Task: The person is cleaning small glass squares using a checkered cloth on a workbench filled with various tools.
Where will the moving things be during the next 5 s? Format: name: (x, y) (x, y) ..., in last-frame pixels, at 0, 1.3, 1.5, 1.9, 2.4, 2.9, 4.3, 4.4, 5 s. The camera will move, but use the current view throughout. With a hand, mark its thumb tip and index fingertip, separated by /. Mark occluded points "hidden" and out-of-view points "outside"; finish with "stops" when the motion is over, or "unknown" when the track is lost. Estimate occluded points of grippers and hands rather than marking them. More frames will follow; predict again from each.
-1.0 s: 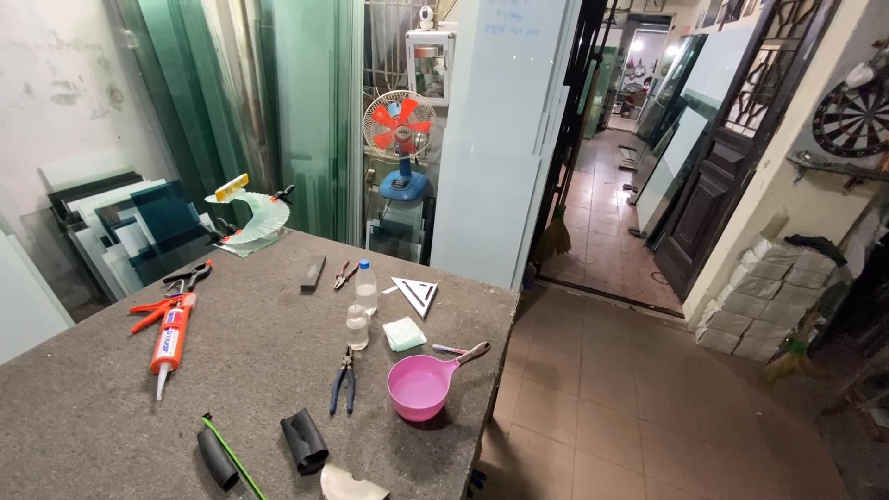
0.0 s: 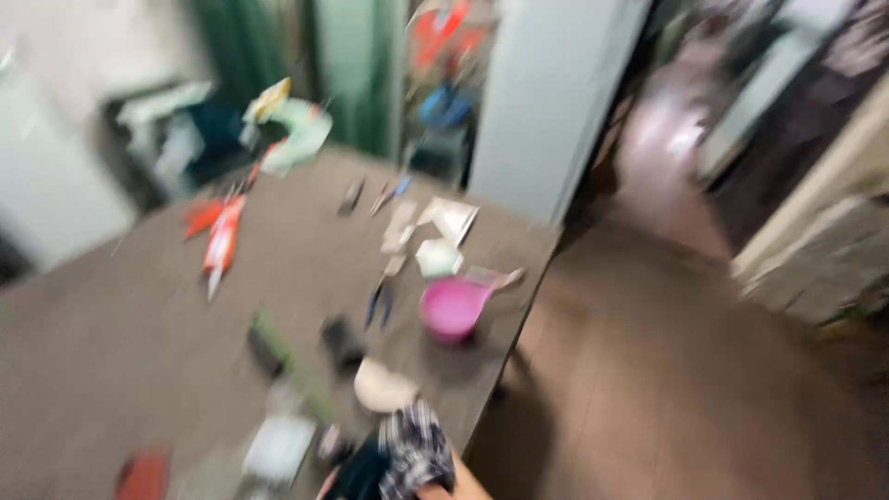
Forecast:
checkered cloth: hidden outside outside (446, 464) outside outside outside outside (455, 487)

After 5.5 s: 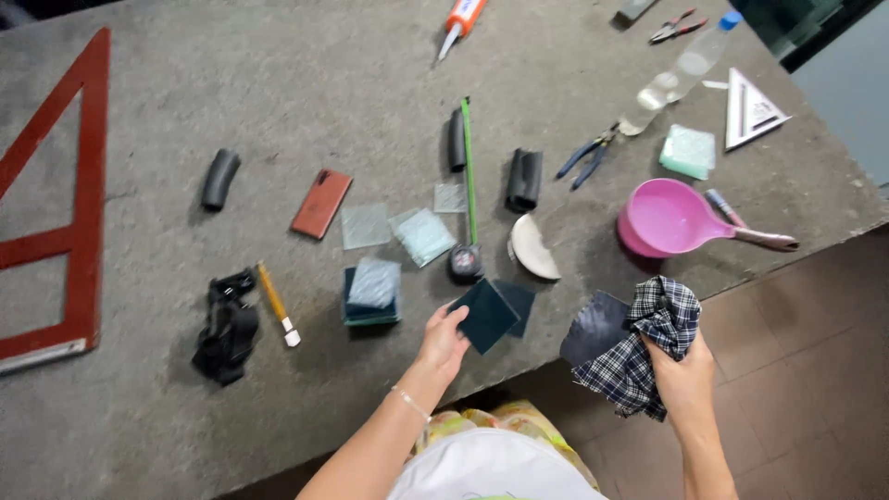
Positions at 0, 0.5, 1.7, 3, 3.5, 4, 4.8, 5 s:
checkered cloth: (639, 347) (739, 334) (636, 322) (446, 376) (491, 396) (461, 358) (480, 338) (442, 363)
dark tinted glass square: (483, 315) (599, 280) (604, 269) stops
dark tinted glass square: (515, 306) (515, 306) (508, 308) hidden (441, 382) (405, 343) (414, 340) (406, 327)
left hand: (468, 311)/(464, 302) (591, 267)/(591, 257) (511, 301)/(480, 295) (426, 388)/(441, 357) (435, 400)/(443, 363) (408, 367)/(403, 326) (419, 359)/(423, 328) (374, 337)/(411, 340)
right hand: (644, 333)/(654, 315) (746, 322)/(759, 309) (634, 308)/(667, 256) (472, 397)/(424, 355) (514, 385)/(486, 338) (478, 401)/(432, 360) (485, 368)/(427, 325) (454, 401)/(401, 367)

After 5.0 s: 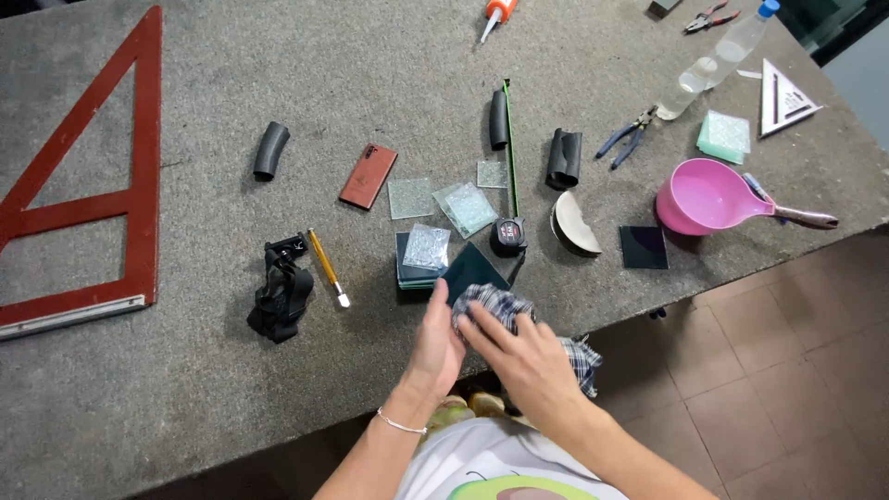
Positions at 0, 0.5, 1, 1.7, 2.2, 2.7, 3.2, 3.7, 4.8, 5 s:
checkered cloth: (503, 314) (502, 296) (506, 295) (500, 311) (529, 304) (506, 374) (504, 316) (495, 325) (478, 327) (487, 308)
dark tinted glass square: (472, 276) (462, 262) (462, 255) (454, 274) (464, 305) (478, 319) (470, 322) (456, 316) (446, 301) (444, 309)
left hand: (444, 282)/(471, 292) (422, 272)/(458, 273) (426, 268)/(466, 270) (440, 283)/(440, 273) (454, 301)/(464, 286) (468, 307)/(472, 288) (451, 296)/(494, 284) (423, 294)/(475, 275) (412, 288)/(449, 264) (419, 286)/(450, 259)
right hand: (513, 351)/(465, 315) (492, 329)/(449, 300) (489, 329)/(440, 289) (505, 335)/(459, 315) (558, 344)/(492, 306) (536, 358)/(499, 296) (516, 347)/(469, 299) (506, 362)/(452, 319) (494, 370)/(441, 327) (509, 340)/(449, 298)

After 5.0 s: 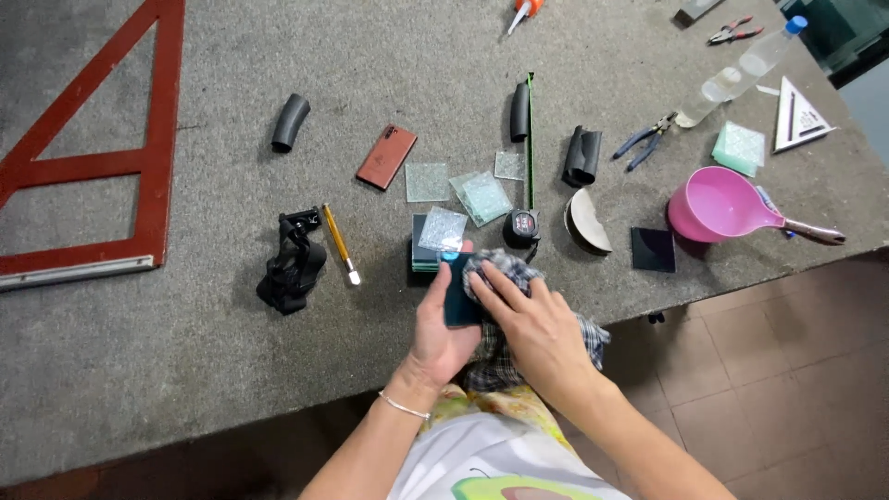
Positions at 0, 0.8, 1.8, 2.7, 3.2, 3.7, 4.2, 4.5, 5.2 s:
checkered cloth: (506, 294) (539, 291) (554, 339) (557, 298) (564, 305) (566, 340) (703, 370) (746, 395) (731, 337)
dark tinted glass square: (463, 292) (485, 296) (520, 285) (488, 267) (491, 287) (542, 281) (601, 295) (638, 254) (656, 242)
left hand: (441, 266)/(471, 244) (476, 276)/(478, 281) (502, 278)/(504, 257) (474, 267)/(474, 263) (473, 287)/(478, 286) (523, 291)/(517, 284) (589, 298)/(576, 291) (626, 267)/(599, 259) (658, 260)/(623, 249)
right hand: (523, 328)/(469, 282) (560, 324)/(508, 269) (551, 292)/(553, 268) (564, 314)/(559, 276) (577, 304)/(562, 253) (558, 290)/(566, 271) (740, 329)/(735, 333) (786, 359)/(772, 367) (760, 300)/(750, 308)

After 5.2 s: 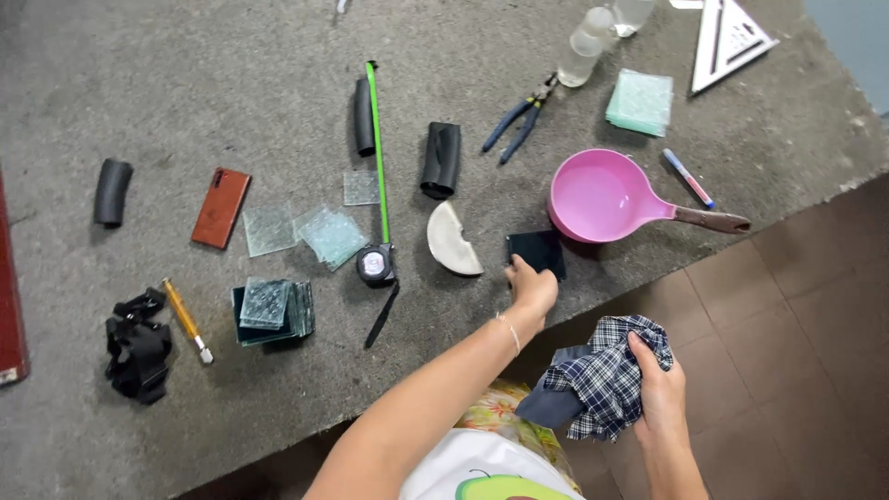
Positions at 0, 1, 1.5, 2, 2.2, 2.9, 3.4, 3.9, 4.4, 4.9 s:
checkered cloth: (600, 378) (586, 366) (500, 344) (333, 356) (354, 374) (293, 420) (295, 454) (344, 417) (296, 444) (283, 446)
clear textured glass square: hidden (350, 228) (329, 289) (286, 349) (241, 376) (211, 433) (252, 417) (326, 362) (233, 428) (241, 402)
left hand: (539, 277)/(510, 261) (331, 230)/(330, 208) (326, 291)/(335, 282) (289, 374)/(290, 329) (232, 395)/(253, 350) (207, 448)/(230, 410) (228, 454)/(206, 399) (270, 482)/(274, 395) (193, 438)/(204, 443) (217, 438)/(218, 433)
right hand: (629, 334)/(629, 334) (604, 322)/(618, 328) (515, 333)/(524, 286) (356, 389)/(273, 365) (380, 395)/(306, 350) (286, 368)/(293, 358) (281, 411)/(294, 397) (338, 360)/(359, 380) (292, 388)/(305, 389) (272, 394)/(288, 401)

